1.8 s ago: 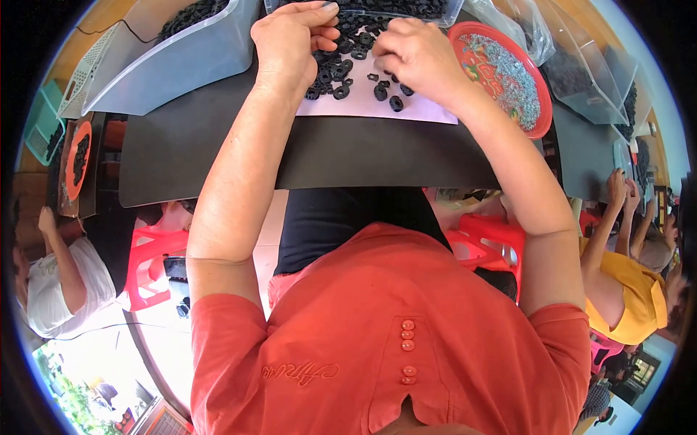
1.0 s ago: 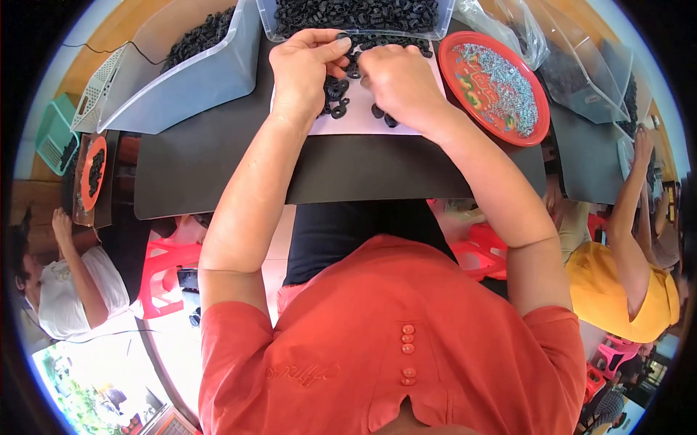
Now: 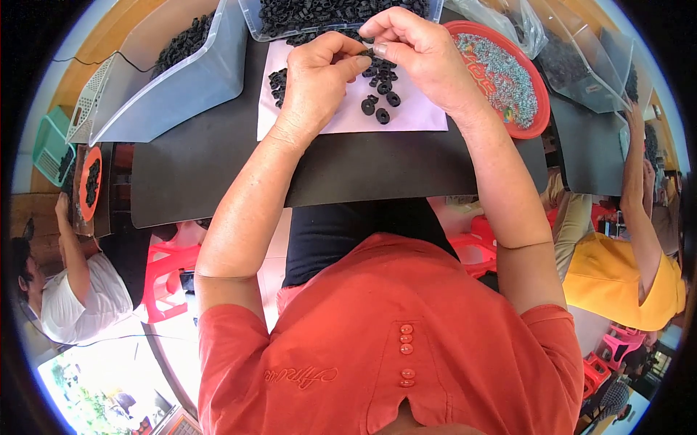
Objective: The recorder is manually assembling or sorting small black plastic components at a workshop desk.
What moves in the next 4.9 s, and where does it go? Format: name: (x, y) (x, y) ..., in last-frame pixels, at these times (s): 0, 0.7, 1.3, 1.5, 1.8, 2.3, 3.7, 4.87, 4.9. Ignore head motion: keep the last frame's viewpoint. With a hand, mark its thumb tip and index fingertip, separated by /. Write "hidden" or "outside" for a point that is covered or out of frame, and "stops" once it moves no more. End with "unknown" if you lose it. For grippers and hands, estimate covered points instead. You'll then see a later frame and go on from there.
right hand: (377, 44)/(367, 35) (381, 46)/(375, 36) (378, 52)/(374, 46) (371, 50)/(369, 45) (377, 48)/(368, 44) (371, 51)/(367, 43) (369, 55)/(369, 48) (368, 58)/(365, 46) (366, 61)/(363, 46)

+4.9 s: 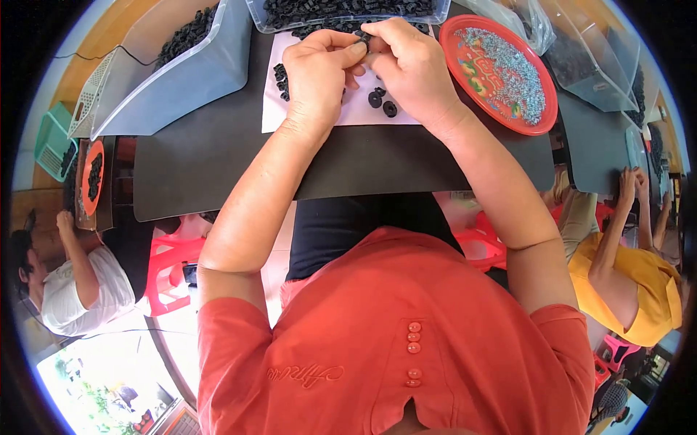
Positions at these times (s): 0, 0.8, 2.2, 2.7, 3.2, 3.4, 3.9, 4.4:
black plastic ring: (364, 39) (373, 50) (369, 38) (366, 43) (367, 45) (363, 43) (371, 44) (373, 43)
right hand: (374, 53)/(371, 39) (362, 63)/(378, 52) (375, 39)/(377, 37) (382, 32)/(379, 35) (376, 36)/(372, 35) (383, 32)/(378, 32) stops

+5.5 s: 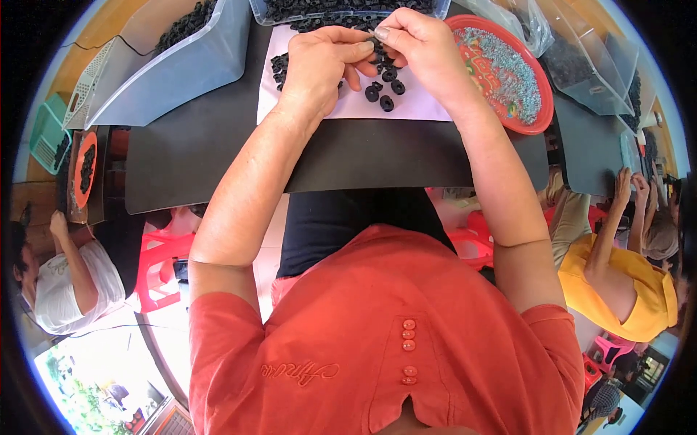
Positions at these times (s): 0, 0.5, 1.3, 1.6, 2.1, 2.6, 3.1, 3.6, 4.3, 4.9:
left hand: (367, 42)/(369, 41) (366, 48)/(367, 48) (366, 48)/(367, 50) (367, 47)/(367, 49) (367, 52)/(367, 51) (359, 39)/(360, 39) (364, 37)/(369, 45) (351, 16)/(352, 24) unknown
right hand: (378, 31)/(378, 39) (372, 36)/(377, 35) (374, 38)/(378, 42) (378, 40)/(377, 39) (381, 41)/(376, 36) (372, 41)/(368, 31) (369, 45)/(380, 38) (355, 41)/(365, 7) (273, 381)/(265, 368) (472, 86)/(464, 73)

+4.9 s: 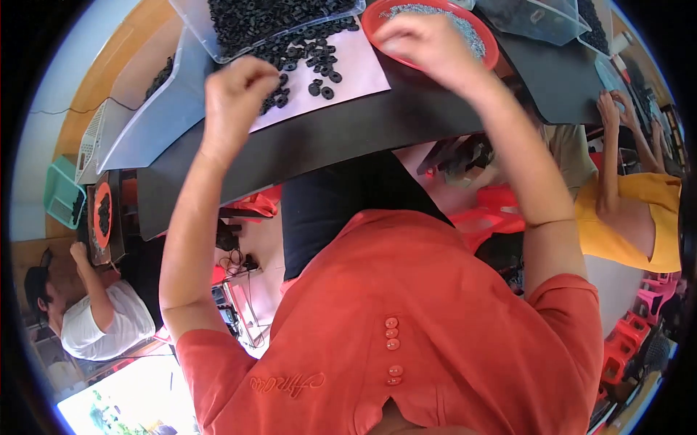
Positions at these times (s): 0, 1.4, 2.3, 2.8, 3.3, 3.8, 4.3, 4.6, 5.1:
small metal spring: hidden (350, 29) (328, 35) (318, 39) (310, 47) (310, 44) (310, 41) (305, 46) hidden
black plastic ring: hidden hidden hidden hidden (312, 56) (315, 52) (316, 52) (315, 55) (258, 38)
left hand: (271, 78)/(271, 72) (346, 38)/(359, 46) (322, 89)/(313, 85) (319, 90)/(314, 88) (298, 52)/(308, 47) (301, 50)/(315, 51) (300, 48)/(314, 55) (300, 48)/(309, 57) (252, 41)/(262, 41)
right hand: (388, 51)/(379, 44) (359, 22)/(357, 21) (323, 31)/(321, 30) (322, 40)/(319, 38) (317, 45)/(315, 41) (321, 39)/(318, 35) (321, 38)/(319, 33) (314, 44)/(312, 39) (326, 40)/(319, 36)

